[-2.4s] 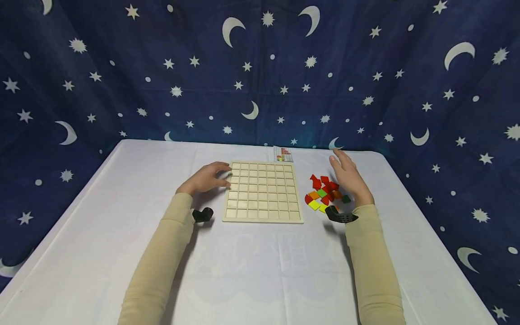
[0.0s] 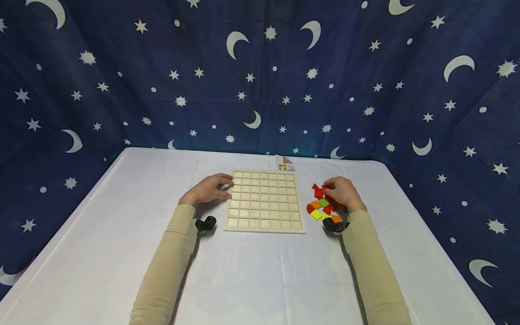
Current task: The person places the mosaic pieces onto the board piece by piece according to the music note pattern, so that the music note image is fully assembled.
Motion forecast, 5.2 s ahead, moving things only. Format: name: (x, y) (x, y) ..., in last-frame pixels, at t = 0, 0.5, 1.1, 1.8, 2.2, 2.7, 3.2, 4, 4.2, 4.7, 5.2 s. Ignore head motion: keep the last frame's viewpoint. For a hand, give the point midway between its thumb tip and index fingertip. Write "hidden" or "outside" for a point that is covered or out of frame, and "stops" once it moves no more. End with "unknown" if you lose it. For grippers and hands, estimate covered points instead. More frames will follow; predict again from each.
red square mosaic tile: (326, 188) (325, 187) (324, 186) (317, 177) (295, 171) (272, 172) (264, 174) stops
right hand: (327, 188) (325, 189) (325, 188) (318, 178) (295, 173) (272, 175) (264, 176) (263, 177) (263, 177) (263, 177) (275, 171)

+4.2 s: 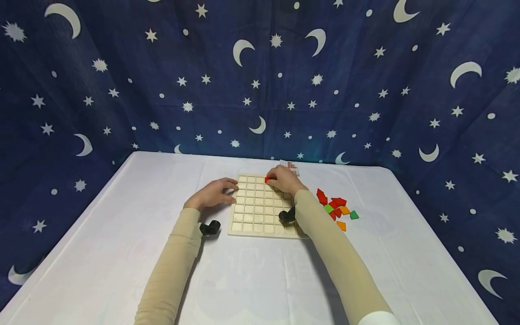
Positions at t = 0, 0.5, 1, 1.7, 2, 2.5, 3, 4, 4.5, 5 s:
right hand: (268, 181) (268, 181) (280, 175) (309, 181) (320, 184) (323, 192) (320, 194) (319, 190) stops

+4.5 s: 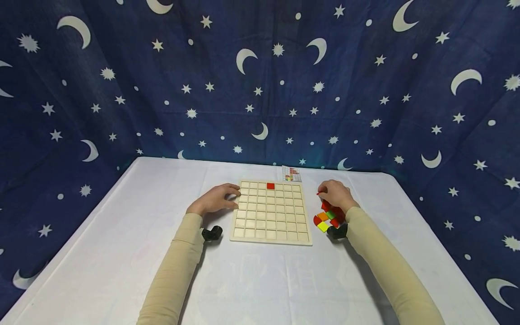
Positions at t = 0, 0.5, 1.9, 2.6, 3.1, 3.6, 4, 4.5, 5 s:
red triangular mosaic tile: (320, 192) (319, 192) (282, 185) (278, 186) stops
right hand: (322, 194) (320, 195) (282, 188) (280, 188) (279, 187) (295, 186) (318, 191) (327, 201) (326, 207)

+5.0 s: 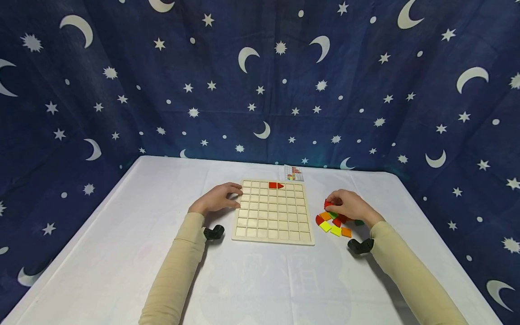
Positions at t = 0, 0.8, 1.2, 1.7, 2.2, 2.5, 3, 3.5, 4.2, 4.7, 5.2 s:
red square mosaic tile: (328, 204) (327, 204) (323, 199) (305, 188) (283, 191) (276, 190) stops
right hand: (329, 207) (329, 206) (325, 202) (305, 190) (284, 192) (278, 191) (274, 192) (275, 193) (283, 188) (312, 189) (336, 199)

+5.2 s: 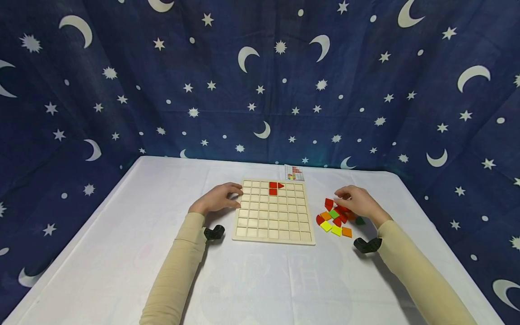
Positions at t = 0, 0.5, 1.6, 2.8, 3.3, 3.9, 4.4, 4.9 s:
red square mosaic tile: (329, 204) (329, 203) (327, 201) (324, 197) (321, 193) (298, 187) (284, 190) (281, 191)
right hand: (336, 199) (332, 204) (328, 204) (327, 199) (323, 195) (301, 187) (286, 192) (284, 193)

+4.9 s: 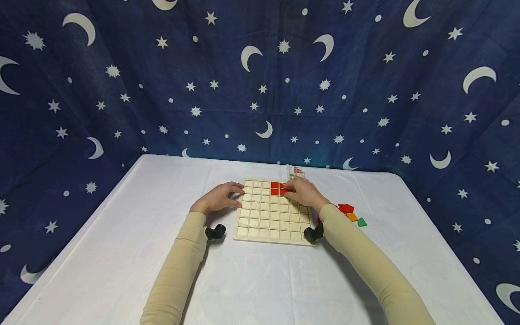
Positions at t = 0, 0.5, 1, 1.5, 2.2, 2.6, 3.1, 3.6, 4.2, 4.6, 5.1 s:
red triangular mosaic tile: hidden hidden hidden (335, 207) (334, 205) (331, 202) (329, 199) (329, 196) (321, 192) (302, 190) (292, 193)
right hand: (286, 193) (286, 194) (291, 191) (319, 189) (334, 208) (332, 205) (331, 201) (328, 200) (320, 195) (301, 193) (293, 195)

